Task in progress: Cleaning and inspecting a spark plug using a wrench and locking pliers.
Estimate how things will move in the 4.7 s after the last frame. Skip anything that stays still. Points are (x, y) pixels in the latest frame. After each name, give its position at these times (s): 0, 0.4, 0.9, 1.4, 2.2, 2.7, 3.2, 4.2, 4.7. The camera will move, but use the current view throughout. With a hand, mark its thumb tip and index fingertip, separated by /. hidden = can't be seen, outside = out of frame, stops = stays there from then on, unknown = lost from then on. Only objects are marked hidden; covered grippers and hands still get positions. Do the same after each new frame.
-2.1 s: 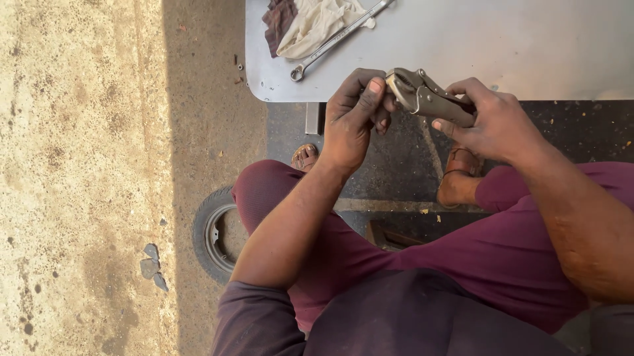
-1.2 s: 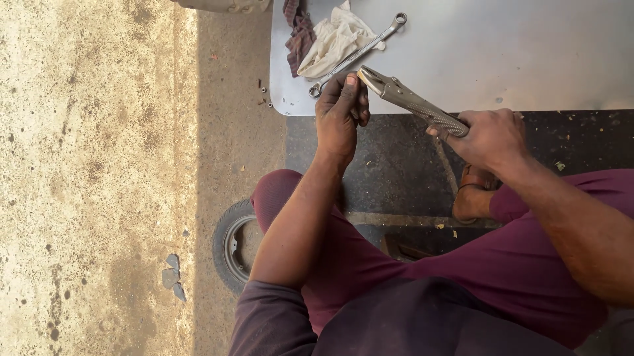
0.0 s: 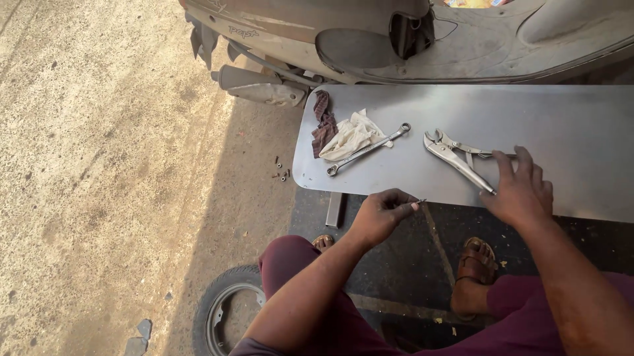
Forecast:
metal locking pliers: (458, 158) (460, 183) stops
spark plug with white ceramic: (416, 204) (409, 209) (381, 188) (395, 201) (405, 201) (404, 205) (408, 207) (405, 203) (408, 219)
thin metal pin: (423, 201) (422, 203) (420, 205) (415, 202) (424, 199) (423, 202) (426, 204) (433, 207) (451, 231)
left hand: (415, 207)/(411, 207) (410, 211)/(409, 209) (382, 190)/(381, 176) (385, 197)/(392, 194) (402, 209)/(397, 197) (403, 213)/(395, 201) (406, 216)/(401, 205) (399, 208)/(399, 199) (396, 210)/(412, 215)
right hand: (483, 196)/(503, 155) (423, 214)/(415, 204) (428, 210)/(432, 202) (422, 204)/(429, 199) (424, 200)/(431, 195) (425, 200)/(430, 201) (426, 202)/(434, 218) (442, 203)/(447, 199) (455, 240)/(465, 223)

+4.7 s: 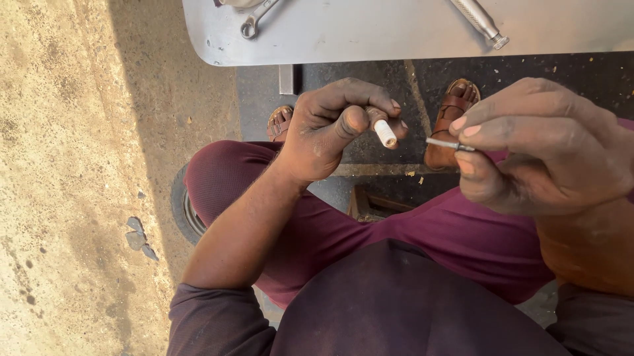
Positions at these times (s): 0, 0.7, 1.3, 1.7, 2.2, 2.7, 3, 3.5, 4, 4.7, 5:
spark plug with white ceramic: (380, 128) (391, 122) (396, 108) (395, 110) (394, 101) (395, 104) (396, 106) (400, 103) (400, 96) (301, 38) (242, 11)
thin metal pin: (450, 144) (427, 138) (429, 107) (429, 103) (428, 99) (428, 101) (428, 101) (436, 98) (422, 87) hidden hidden
left hand: (356, 121)/(388, 112) (373, 122)/(392, 104) (393, 127)/(389, 94) (393, 129)/(386, 105) (394, 124)/(382, 91) (393, 127)/(383, 92) (394, 127)/(384, 99) (397, 126)/(388, 89) (402, 114)/(399, 72) (319, 46)/(308, 34) (259, 20)/(245, 12)
right hand: (455, 158)/(476, 130) (429, 148)/(449, 130) (425, 112)/(440, 100) (424, 114)/(436, 105) (431, 101)/(446, 87) (430, 104)/(443, 90) (429, 105)/(442, 96) (437, 101)/(454, 88) (427, 86)/(439, 74) outside outside

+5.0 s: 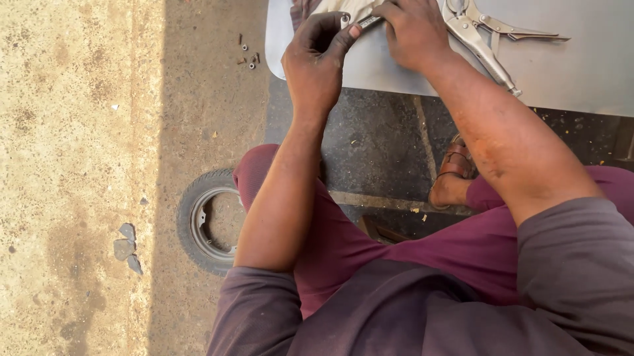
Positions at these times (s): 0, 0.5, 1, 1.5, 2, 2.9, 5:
spark plug with white ceramic: (345, 21) (334, 18) (393, 56) (399, 49) (407, 44) (410, 44) (434, 56)
steel ring wrench: (371, 20) outside (468, 51) (445, 66) (437, 68) (447, 53) (503, 61)
left hand: (357, 28)/(343, 23) (347, 22)/(332, 19) (402, 62)/(388, 58) (410, 55)/(396, 53) (419, 51)/(405, 48) (423, 51)/(409, 47) (446, 53)/(425, 51)
right hand: (390, 28)/(381, 19) outside (474, 68)/(472, 22) (452, 80)/(440, 40) (446, 77)/(432, 36) (451, 69)/(443, 28) unknown

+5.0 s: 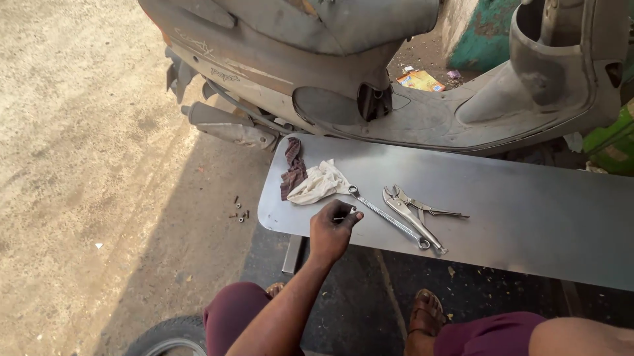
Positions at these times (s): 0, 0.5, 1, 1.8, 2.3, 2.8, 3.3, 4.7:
spark plug with white ceramic: (353, 211) (350, 203) (349, 205) (336, 194) (350, 200) (354, 205) stops
steel ring wrench: (389, 218) (389, 218) (389, 218) (371, 205) (385, 198) (370, 206) stops
left hand: (359, 209)/(347, 208) (357, 205)/(347, 202) (359, 208)/(348, 206) (346, 199)/(337, 198) (354, 203)/(351, 197) (357, 206)/(353, 201) stops

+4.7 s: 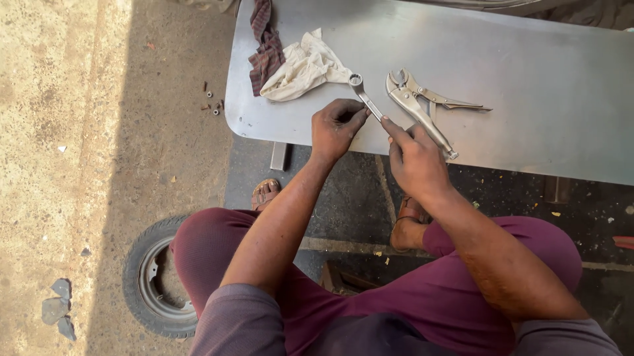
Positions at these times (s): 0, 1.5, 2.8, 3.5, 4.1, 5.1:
spark plug with white ceramic: (364, 113) (351, 120) (364, 114) (401, 129) (399, 134) (385, 122)
steel ring wrench: (386, 124) (380, 127) (404, 108) (451, 100) (447, 106) (440, 105)
thin metal pin: hidden hidden hidden (408, 124) (406, 128) (387, 107)
left hand: (367, 113)/(363, 109) (367, 113)/(362, 110) (371, 118)/(365, 110) (401, 141)/(400, 110) (400, 144)/(398, 104) (381, 122)/(387, 96)
right hand: (393, 141)/(386, 116) (390, 143)/(381, 119) (410, 129)/(410, 102) (424, 128)/(415, 116) (415, 128)/(413, 123) (429, 114)/(414, 114)

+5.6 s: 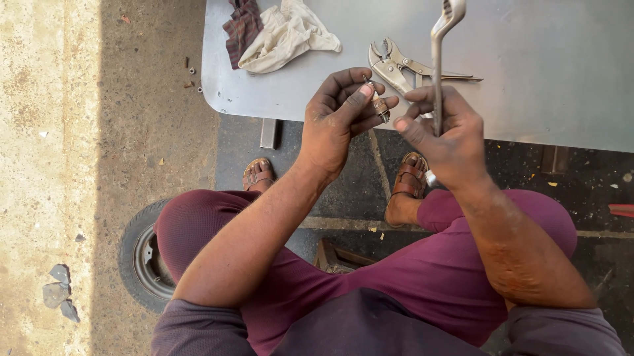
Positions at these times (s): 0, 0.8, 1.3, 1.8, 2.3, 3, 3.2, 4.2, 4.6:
spark plug with white ceramic: (377, 102) (384, 106) (386, 110) (388, 111) (386, 109) (388, 112) stops
steel ring wrench: (438, 89) (424, 96) (422, 96) (423, 99) (420, 98) (423, 99) (426, 102) (398, 140) (400, 146)
thin metal pin: (367, 80) (365, 91) (367, 94) (365, 95) (363, 95) (367, 98) (368, 98) hidden hidden
left hand: (365, 89)/(366, 75) (370, 101)/(365, 89) (373, 103)/(365, 92) (371, 102)/(365, 92) (371, 102)/(361, 94) (374, 105)/(366, 95) stops
right hand: (404, 117)/(410, 100) (391, 123)/(406, 113) (391, 126)/(403, 114) (393, 125)/(405, 114) (394, 123)/(406, 114) (396, 126)/(409, 112) (396, 128)/(411, 114) (387, 132)/(408, 128) (383, 132)/(403, 121)

